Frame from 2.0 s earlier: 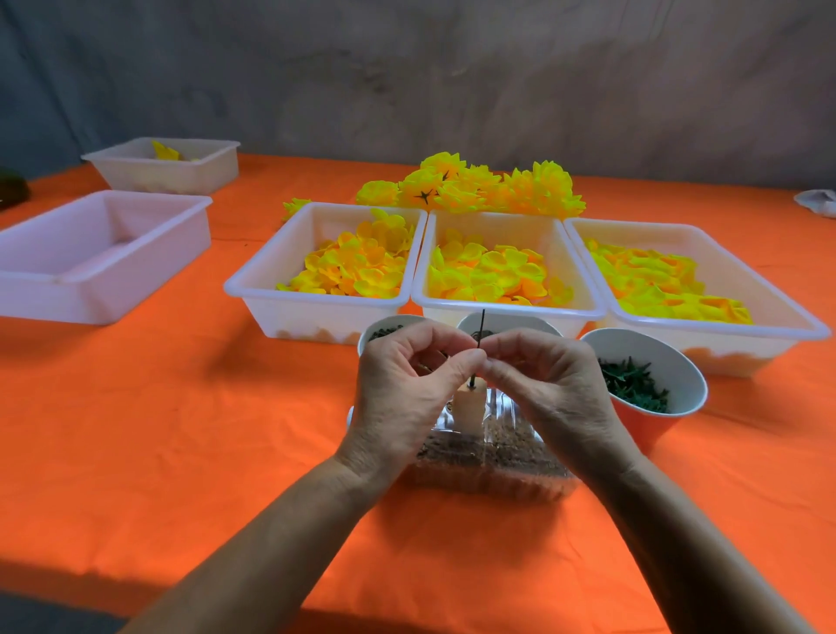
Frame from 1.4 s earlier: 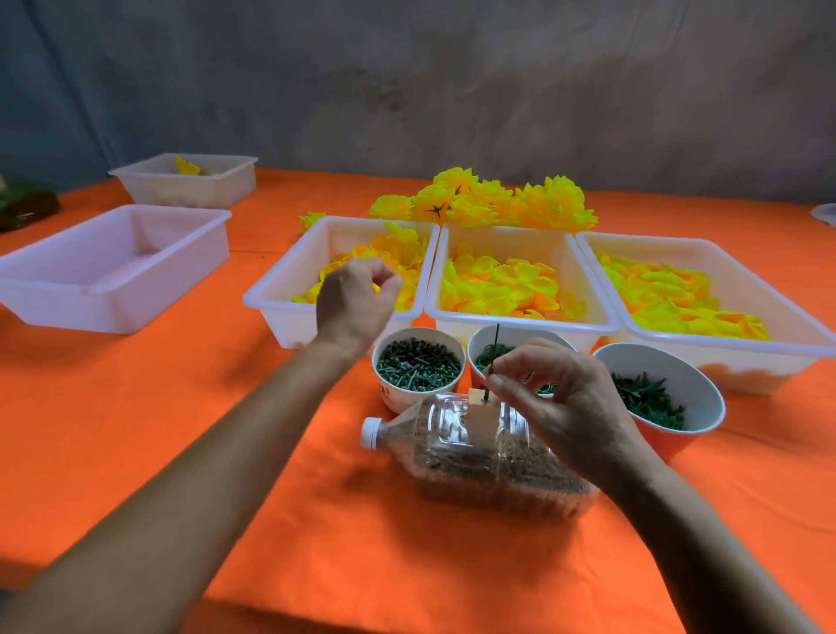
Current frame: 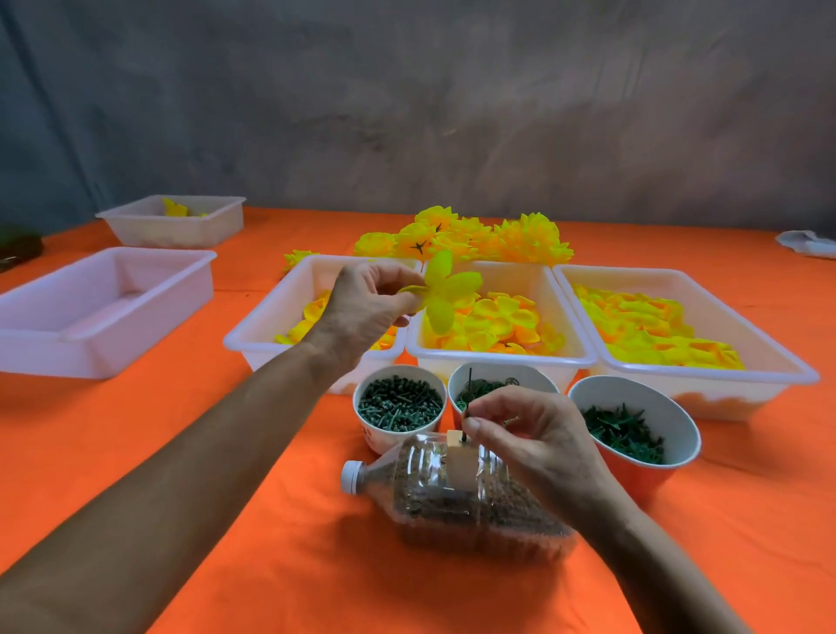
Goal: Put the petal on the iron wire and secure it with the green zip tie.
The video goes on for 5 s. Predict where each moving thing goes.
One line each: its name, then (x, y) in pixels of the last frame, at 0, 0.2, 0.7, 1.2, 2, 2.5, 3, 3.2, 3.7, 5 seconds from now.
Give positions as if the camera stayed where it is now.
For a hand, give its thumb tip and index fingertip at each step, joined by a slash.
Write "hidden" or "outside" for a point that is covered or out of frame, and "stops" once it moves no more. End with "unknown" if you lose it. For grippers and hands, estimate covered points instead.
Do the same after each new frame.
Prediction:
small yellow fabric petal: (441, 289) (466, 311) (473, 333) (474, 348) (478, 363) (478, 376) (471, 398) (471, 415) (467, 428) (467, 442)
left hand: (420, 297)/(428, 288) (444, 318)/(445, 312) (461, 348)/(454, 341) (456, 358)/(457, 350) (463, 372)/(460, 358) (472, 367)/(468, 362) (465, 387)/(456, 373) (461, 401)/(453, 392) (457, 409)/(448, 407) (457, 433)/(455, 419)
right hand: (461, 424)/(460, 427) (460, 423)/(460, 426) (481, 382)/(497, 369) (470, 361)/(460, 348) (472, 373)/(471, 371) (472, 377)/(476, 368) (476, 391)/(479, 385) (478, 404)/(478, 398) (475, 415)/(475, 409) (480, 430)/(476, 418)

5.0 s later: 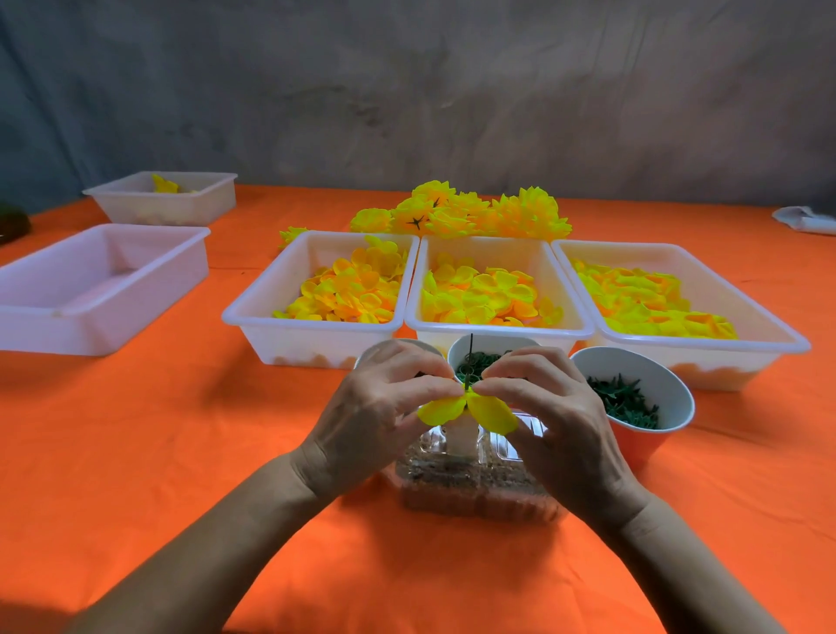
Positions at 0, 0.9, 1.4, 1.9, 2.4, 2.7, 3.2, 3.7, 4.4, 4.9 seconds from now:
green plastic ring tie: hidden hidden hidden hidden hidden (489, 351) (506, 324) (477, 320) (468, 331) (470, 333)
left hand: (458, 398)/(456, 387) (482, 388)/(478, 385) (484, 392)/(478, 394) (485, 389)/(478, 391) stops
right hand: (480, 397)/(476, 385) (502, 425)/(484, 392) (547, 377)/(513, 361) (487, 374)/(474, 361) (478, 371)/(468, 365) (490, 341)/(482, 332) (511, 333)/(501, 315) (476, 340)/(476, 314) (468, 350)/(467, 326) (467, 351)/(471, 331)

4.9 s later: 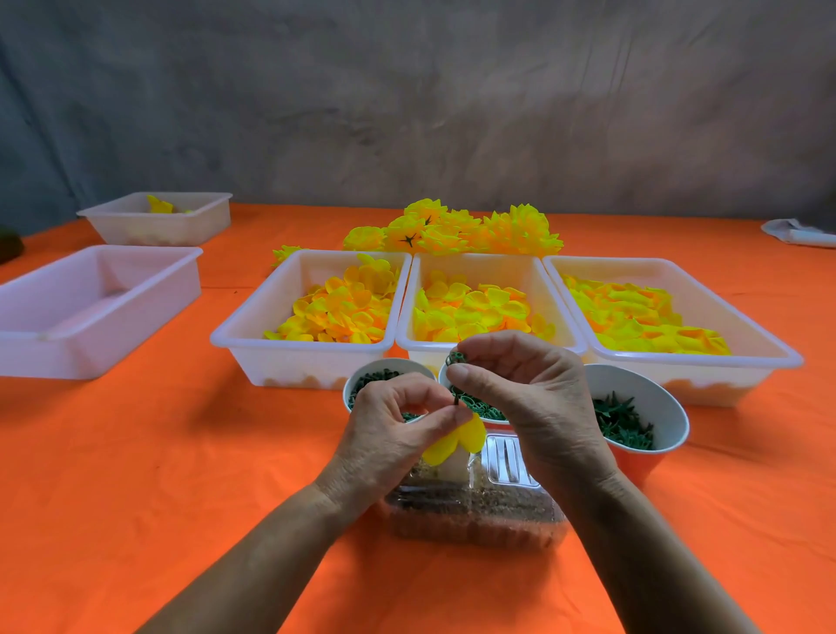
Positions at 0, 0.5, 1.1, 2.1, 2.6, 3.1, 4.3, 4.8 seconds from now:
green plastic ring tie: (456, 357) (456, 362) (457, 397) (455, 398) (453, 397) (448, 400) (456, 404) (459, 408)
left hand: (470, 409)/(462, 417) (471, 409)/(463, 416) (471, 425)/(463, 403) (452, 399)/(450, 399) (447, 400)/(451, 386) (441, 404)/(446, 393) (453, 398)/(455, 388) (459, 397)/(459, 395)
right hand: (453, 376)/(457, 355) (451, 378)/(456, 357) (454, 416)/(457, 396) (450, 406)/(451, 400) (451, 407)/(452, 386) (441, 399)/(451, 402) (457, 401)/(452, 396) (462, 401)/(459, 397)

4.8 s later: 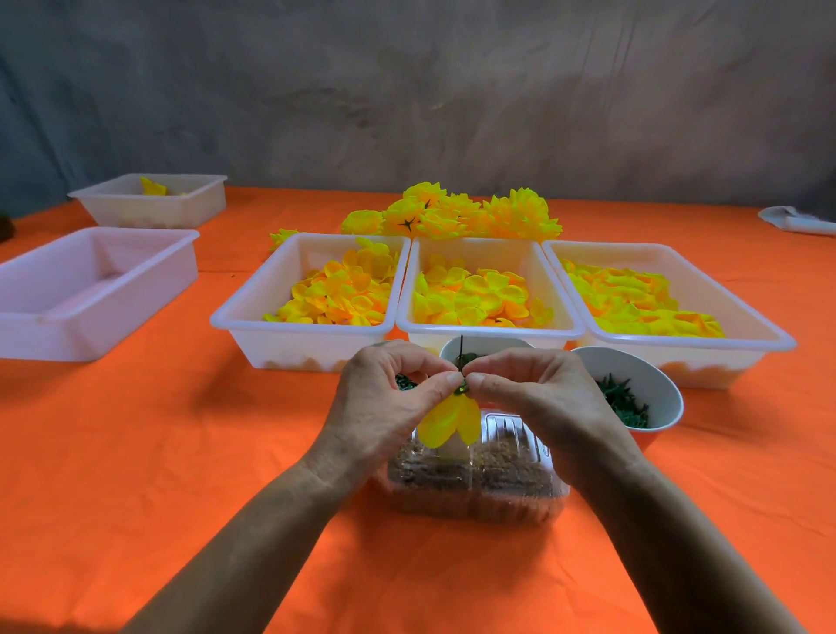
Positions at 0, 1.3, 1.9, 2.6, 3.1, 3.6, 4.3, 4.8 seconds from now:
large yellow fabric petal: hidden hidden hidden hidden hidden hidden (472, 271) (496, 281)
left hand: (462, 376)/(462, 375) (427, 371)/(423, 393) (451, 378)/(460, 371) (470, 379)/(465, 383) (467, 385)/(457, 387) stops
right hand: (464, 380)/(462, 376) (483, 389)/(481, 395) (444, 380)/(452, 381) (476, 391)/(470, 390) (464, 393)/(465, 392) (475, 311)/(476, 310) (484, 294)/(494, 288) (492, 284)/(513, 273)

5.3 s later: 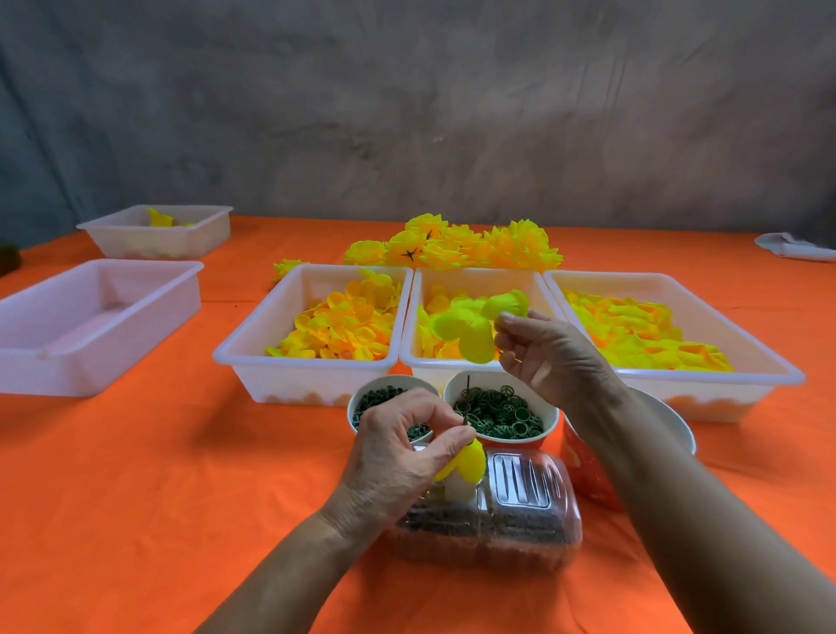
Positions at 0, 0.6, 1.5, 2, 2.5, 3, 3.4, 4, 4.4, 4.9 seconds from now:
large yellow fabric petal: (477, 322) (474, 337) (459, 357) (465, 374) (465, 377) (459, 387) (461, 399) (459, 388) (465, 373) (461, 392)
left hand: (471, 424)/(464, 429) (472, 427)/(463, 432) (477, 427)/(467, 434) (473, 428)/(469, 434) (474, 426)/(469, 432) (471, 429)/(465, 434) (477, 425)/(480, 409) (471, 426)/(470, 433) (475, 426)/(471, 436) (479, 424)/(480, 426)
right hand: (494, 320)/(506, 313) (486, 343)/(487, 309) (459, 370)/(471, 352) (479, 389)/(479, 372) (472, 388)/(470, 378) (468, 389)/(466, 377) (486, 392)/(470, 390) (473, 383)/(464, 376) (475, 384)/(469, 363) (474, 389)/(461, 381)

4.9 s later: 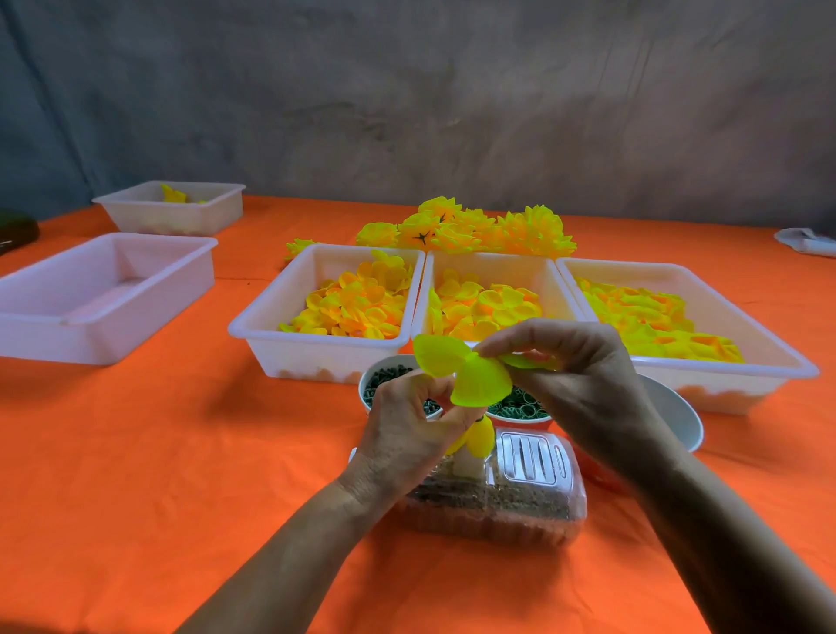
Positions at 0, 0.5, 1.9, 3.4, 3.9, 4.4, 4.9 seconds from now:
large yellow fabric petal: (475, 367) (470, 398) (467, 427) (474, 433) (480, 431) stops
left hand: (490, 401)/(492, 402) (480, 406)/(472, 400) (445, 414)/(456, 412) (491, 398)/(477, 398) stops
right hand: (487, 365)/(476, 356) (501, 399)/(476, 391) (488, 418)/(479, 418) (512, 401)/(533, 417) (518, 316)/(511, 299) (523, 305)/(521, 302) (527, 299)/(541, 283)

